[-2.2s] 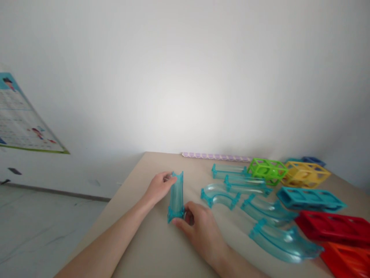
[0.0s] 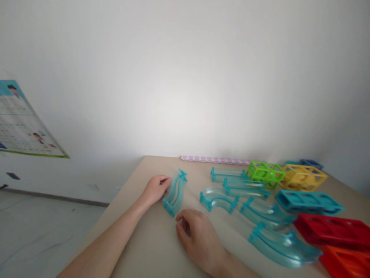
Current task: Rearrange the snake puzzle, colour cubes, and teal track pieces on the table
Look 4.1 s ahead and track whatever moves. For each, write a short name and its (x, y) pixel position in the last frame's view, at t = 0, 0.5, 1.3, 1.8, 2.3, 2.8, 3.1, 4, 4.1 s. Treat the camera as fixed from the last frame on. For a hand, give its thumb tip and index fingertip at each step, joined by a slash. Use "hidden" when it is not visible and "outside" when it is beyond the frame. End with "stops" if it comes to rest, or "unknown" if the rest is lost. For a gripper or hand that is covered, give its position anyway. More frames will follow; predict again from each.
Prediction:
wavy translucent teal track piece: (176, 193) (176, 193) (175, 188) (175, 183) (176, 175) (191, 173) (182, 174) (193, 175) (193, 175)
left hand: (173, 180)/(172, 186) (177, 186)/(172, 192) (174, 182)/(174, 179) (174, 186)/(175, 176) (174, 187)/(173, 169) (184, 185)/(186, 179) (170, 178)/(174, 172) (176, 173)/(180, 165) (173, 168)/(175, 160)

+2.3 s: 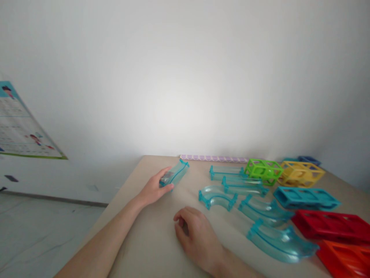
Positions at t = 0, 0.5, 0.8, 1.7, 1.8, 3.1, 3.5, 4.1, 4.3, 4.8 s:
wavy translucent teal track piece: (175, 174) (189, 172) (181, 173) (192, 174) stops
purple and white snake puzzle: (215, 158) (215, 158) (215, 158) (215, 158) (215, 158) (190, 162) (175, 148) (166, 214) (164, 205) (179, 213)
left hand: (173, 185)/(172, 168) (182, 184)/(185, 178) (169, 177)/(173, 171) (175, 172)/(178, 164) (171, 167)/(174, 159) (156, 167)/(157, 165) (140, 166)/(141, 164) (149, 164)/(144, 162) (146, 165)/(145, 162) (172, 182)/(175, 183)
right hand: (182, 226)/(175, 225) (180, 227)/(174, 225) (180, 228)/(174, 226) (179, 227)/(174, 225) (179, 227)/(174, 226) (174, 232)/(169, 231) (176, 231)/(169, 230) (171, 231)/(160, 229) (167, 231)/(163, 225) (174, 212)/(168, 220)

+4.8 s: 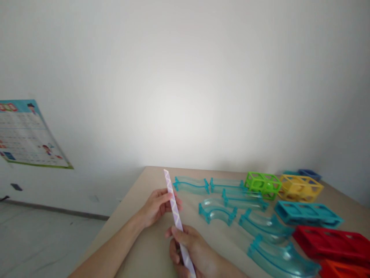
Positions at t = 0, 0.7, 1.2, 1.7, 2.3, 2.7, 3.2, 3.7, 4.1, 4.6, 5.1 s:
purple and white snake puzzle: (178, 224) (186, 226) (188, 226) (180, 239) (179, 247) (194, 237) (191, 242) (185, 240) (180, 236) (185, 232) (187, 233)
left hand: (172, 193)/(175, 195) (184, 206)/(185, 212) (179, 200)/(186, 196) (184, 206)/(185, 219) (184, 218)/(175, 225) (180, 219)/(191, 209) (182, 208)/(181, 219) (179, 208)/(181, 221) (175, 201)/(179, 217) (177, 205)/(183, 216) (178, 211)/(185, 217)
right hand: (173, 224)/(167, 232) (176, 222)/(176, 232) (189, 210)/(180, 228) (179, 221)/(174, 241) (173, 229)/(169, 253) (191, 216)/(187, 237) (182, 215)/(174, 228) (178, 224)/(172, 238) (177, 227)/(170, 243) (187, 216)/(178, 239) (185, 216)/(183, 236)

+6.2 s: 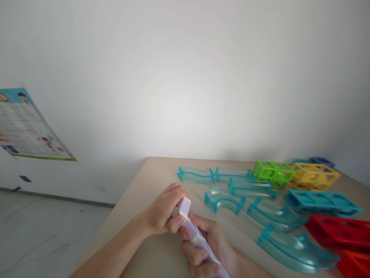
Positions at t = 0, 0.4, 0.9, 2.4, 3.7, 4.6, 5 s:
purple and white snake puzzle: (196, 238) (201, 223) (193, 219) (206, 219) (195, 224) (196, 223) (194, 219)
left hand: (185, 216)/(188, 207) (179, 197)/(181, 189) (186, 192)/(189, 206) (179, 206)/(188, 187) (188, 197)/(196, 193) (189, 196)/(196, 191) (193, 199)/(196, 193)
right hand: (185, 215)/(186, 238) (198, 205)/(190, 221) (190, 204)/(183, 212) (200, 196)/(194, 211) (192, 204)/(187, 221) (189, 210)/(189, 223) (184, 212)/(190, 230)

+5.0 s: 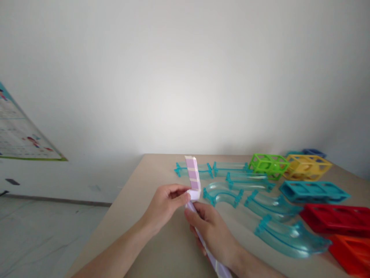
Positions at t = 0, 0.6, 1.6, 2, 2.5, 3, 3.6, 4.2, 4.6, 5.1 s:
purple and white snake puzzle: (194, 215) (203, 224) (197, 222) (197, 223) (197, 222) (199, 225) (195, 224) (196, 218) (192, 213) (190, 213)
left hand: (192, 194)/(195, 189) (186, 211)/(196, 200) (192, 195)/(190, 206) (189, 197)/(192, 202) (186, 195)/(189, 195) (191, 202)/(190, 204) (182, 212)/(197, 190) (188, 205)/(189, 206) (186, 197)/(176, 206) (187, 199)/(178, 207)
right hand: (184, 207)/(190, 225) (199, 207)/(196, 229) (191, 200)/(187, 214) (193, 202)/(178, 211) (193, 206)/(178, 216) (188, 210)/(187, 226) (194, 209)/(187, 240) (192, 215)/(191, 234) (190, 211)/(190, 225) (186, 215)/(185, 233)

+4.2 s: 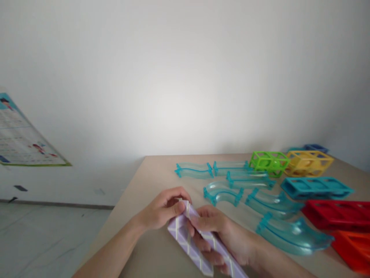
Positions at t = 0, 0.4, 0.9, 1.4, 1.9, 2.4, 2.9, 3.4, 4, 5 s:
purple and white snake puzzle: (194, 217) (191, 213) (189, 213) (197, 209) (196, 218) (195, 212) (193, 209) (190, 211) (189, 209) (193, 203)
left hand: (187, 204)/(189, 206) (185, 197)/(176, 206) (186, 199)/(177, 207) (184, 200)/(189, 202) (183, 199)/(192, 196) (185, 202)/(191, 195) (187, 207)/(187, 196) (181, 194)/(181, 188) (180, 192)/(194, 201) (196, 201)/(197, 207)
right hand: (190, 214)/(190, 233) (188, 211)/(190, 225) (185, 215)/(185, 233) (191, 202)/(191, 215) (195, 204)/(186, 222) (187, 215)/(192, 228) (192, 206)/(184, 220) (192, 204)/(182, 221) (196, 204)/(191, 226) (187, 211)/(188, 225)

